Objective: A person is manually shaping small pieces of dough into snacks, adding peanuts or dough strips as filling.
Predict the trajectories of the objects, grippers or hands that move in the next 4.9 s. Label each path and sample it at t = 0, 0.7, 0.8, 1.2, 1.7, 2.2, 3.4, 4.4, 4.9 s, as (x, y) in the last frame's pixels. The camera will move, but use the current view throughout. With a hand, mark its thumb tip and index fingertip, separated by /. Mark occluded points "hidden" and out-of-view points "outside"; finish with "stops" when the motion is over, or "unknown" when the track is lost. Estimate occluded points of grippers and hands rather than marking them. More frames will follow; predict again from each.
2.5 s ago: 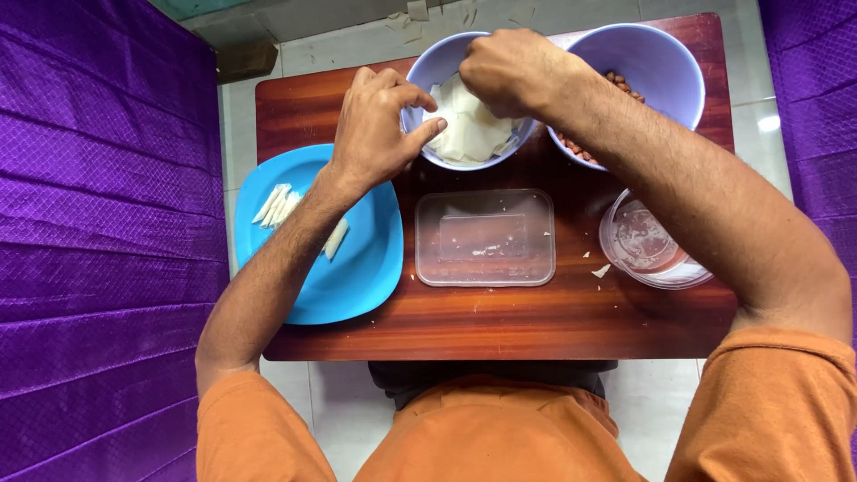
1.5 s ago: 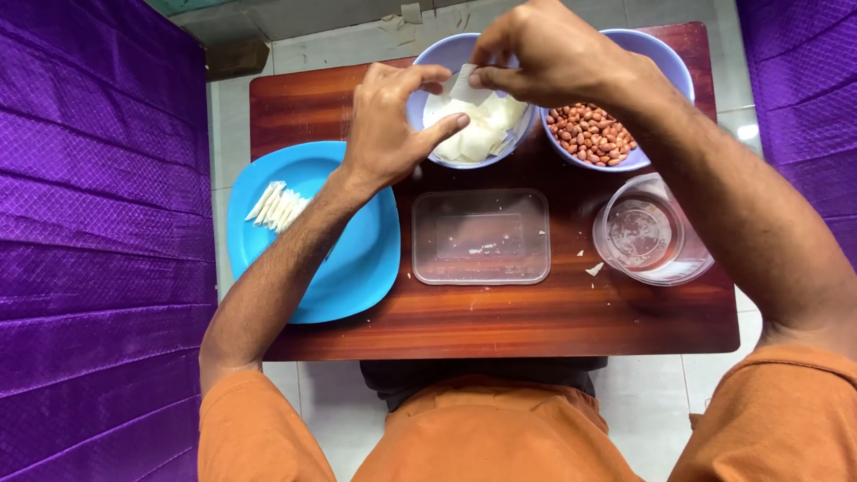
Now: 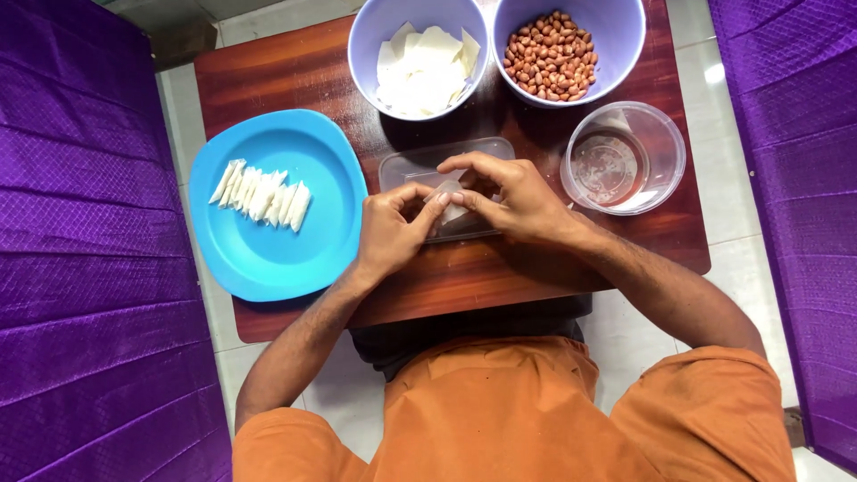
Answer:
small white dough sheet: (451, 198) (447, 196) (447, 193) (444, 164) (450, 174) (448, 178) (455, 171) (445, 178) (449, 185)
left hand: (445, 198)/(446, 206) (448, 201)/(451, 193) (448, 201)/(448, 191) (446, 201)/(441, 168) (455, 221)/(445, 172) (456, 224)/(445, 171) (465, 226)/(458, 185) (454, 201)/(451, 188) (461, 208)/(452, 197)
right hand: (456, 195)/(440, 166) (459, 189)/(444, 182) (459, 188)/(444, 182) (463, 190)/(449, 166) (461, 188)/(457, 147) (458, 197)/(452, 167) (468, 178)/(459, 148) (464, 173)/(458, 138) (472, 158)/(463, 151)

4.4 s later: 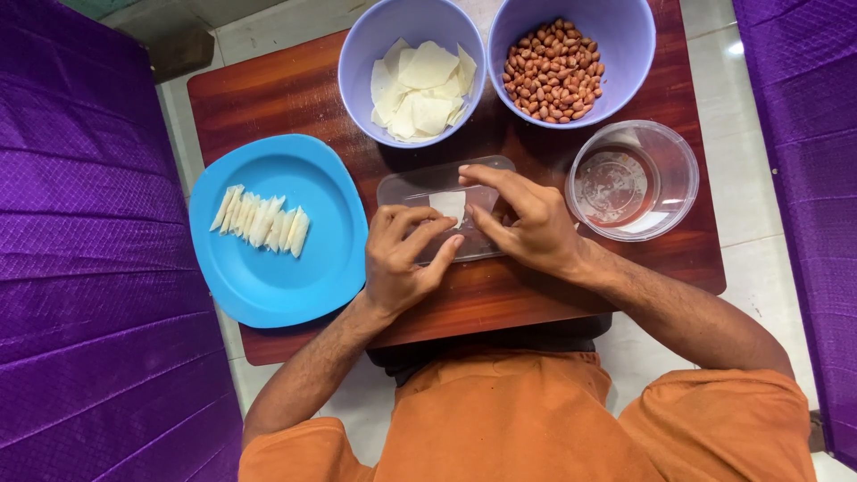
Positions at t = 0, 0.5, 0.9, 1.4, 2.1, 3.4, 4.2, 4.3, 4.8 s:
small white dough sheet: (449, 208) (453, 212) (447, 209) (437, 224) (437, 224) (437, 224) (430, 228) (431, 226) (428, 216)
left hand: (459, 232)/(455, 220) (466, 236)/(457, 224) (459, 241)/(458, 231) (449, 225)/(448, 218) (492, 56)/(485, 54) (448, 150)/(448, 139) (430, 242)/(424, 239) (431, 243)/(426, 240) (429, 240)/(425, 232)
right hand: (468, 202)/(461, 170) (476, 190)/(466, 185) (541, 103)/(534, 89) (523, 67)/(519, 64) (542, 55)/(553, 60) (510, 62)/(507, 64) (451, 239)/(442, 237) (449, 239)/(441, 236) (443, 231)/(438, 233)

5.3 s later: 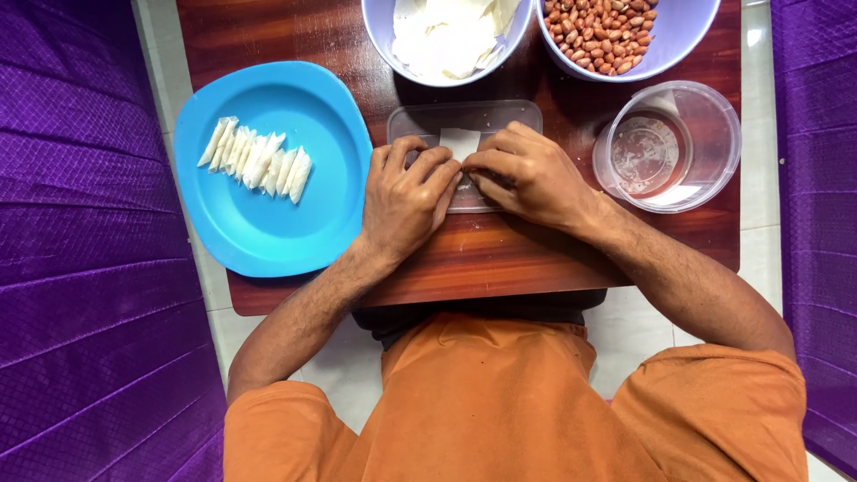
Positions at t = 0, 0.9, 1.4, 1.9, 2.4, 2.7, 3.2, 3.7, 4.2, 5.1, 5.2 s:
left hand: (457, 167)/(454, 165) (456, 165)/(456, 164) (451, 167)/(455, 166) (456, 167)/(453, 164) (454, 167)/(452, 166) (453, 167)/(451, 166) (452, 166)/(451, 168) (450, 166)/(449, 167) (448, 167)/(446, 169) (445, 170)/(443, 151) (445, 170)/(442, 153)
right hand: (477, 172)/(471, 163) (478, 167)/(472, 164) (473, 165)/(468, 161) (468, 163)/(472, 158) (474, 172)/(471, 165) (471, 163)/(468, 160) (470, 159)/(468, 163) (467, 166)/(466, 161) (466, 168)/(463, 164) (458, 160)/(456, 153) (458, 161)/(456, 152)

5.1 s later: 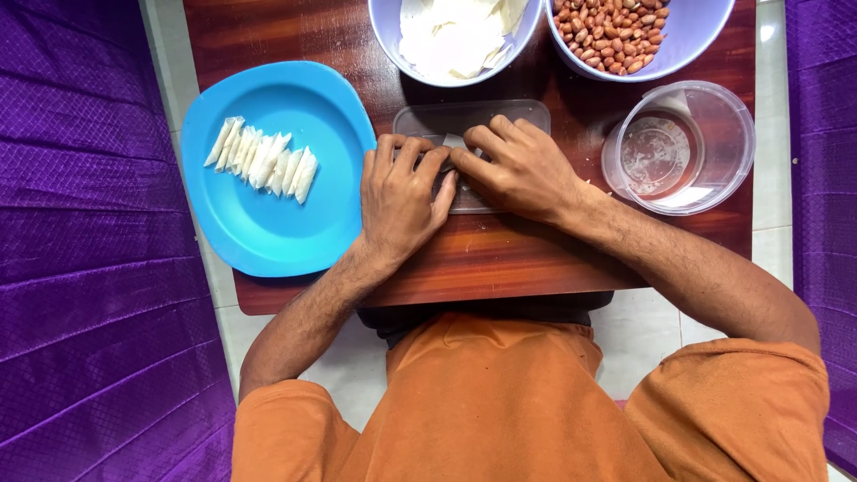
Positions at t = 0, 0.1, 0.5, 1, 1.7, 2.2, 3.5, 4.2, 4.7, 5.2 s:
small white dough sheet: (454, 145) (455, 145) (455, 144) (451, 147) (452, 153) (449, 153) hidden hidden (474, 162) (457, 169)
left hand: (447, 169)/(446, 150) (447, 170)/(445, 152) (449, 170)/(449, 149) (448, 159)/(447, 159) (450, 165)/(446, 165) (449, 166)/(445, 164) (441, 162)/(437, 162) (448, 166)/(443, 164) (469, 172)/(475, 154) (450, 169)/(428, 142)
right hand: (461, 159)/(459, 153) (461, 160)/(459, 151) (463, 159)/(464, 153) (461, 159)/(463, 154) (464, 160)/(465, 156) (463, 157)/(459, 154) (453, 160)/(449, 150) (460, 161)/(458, 156) (475, 167)/(476, 170) (473, 179)/(470, 157)

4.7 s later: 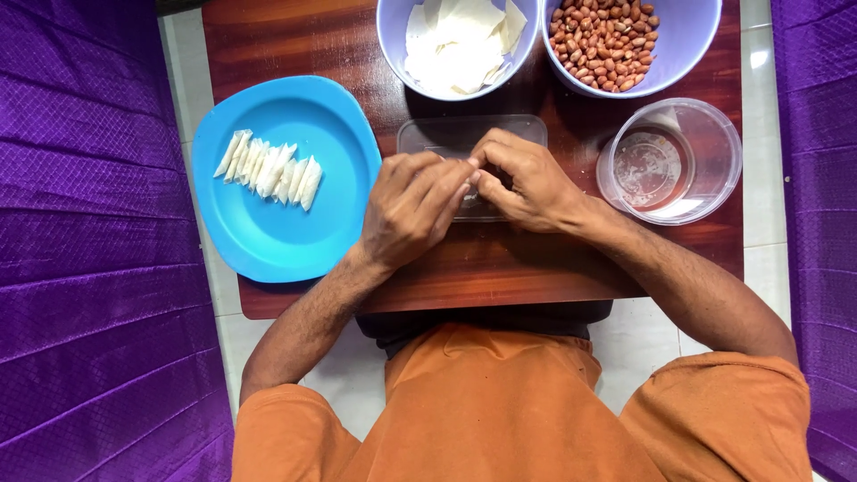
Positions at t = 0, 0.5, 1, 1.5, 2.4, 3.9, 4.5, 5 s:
small white dough sheet: (474, 170) (457, 176) (456, 187) stops
left hand: (469, 179)/(475, 162) (450, 176)/(430, 150) (459, 185)/(434, 159) (453, 184)/(438, 146) (460, 197)/(445, 152) (471, 206)/(456, 157) (464, 195)/(451, 153) (467, 197)/(448, 157)

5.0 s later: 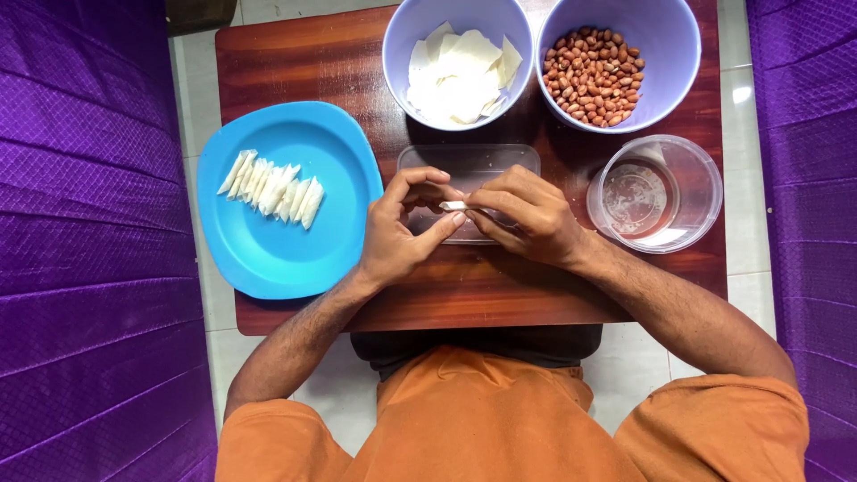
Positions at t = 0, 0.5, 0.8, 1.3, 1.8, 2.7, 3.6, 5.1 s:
small white dough sheet: (454, 206) (457, 212) (458, 215) (464, 209) (459, 209) (473, 216) (464, 221) (461, 222)
left hand: (465, 216)/(447, 179) (460, 213)/(449, 186) (463, 218)/(454, 190) (462, 213)/(454, 192) (461, 211)/(449, 187) (472, 222)/(475, 216) (470, 221)/(464, 202) (458, 223)/(461, 210)
right hand: (470, 205)/(469, 202) (468, 209)/(467, 206) (469, 213)/(470, 210) (472, 216)/(472, 191) (469, 213)/(470, 195) (475, 211)/(468, 197) (472, 222)/(463, 190) (470, 223)/(469, 216)

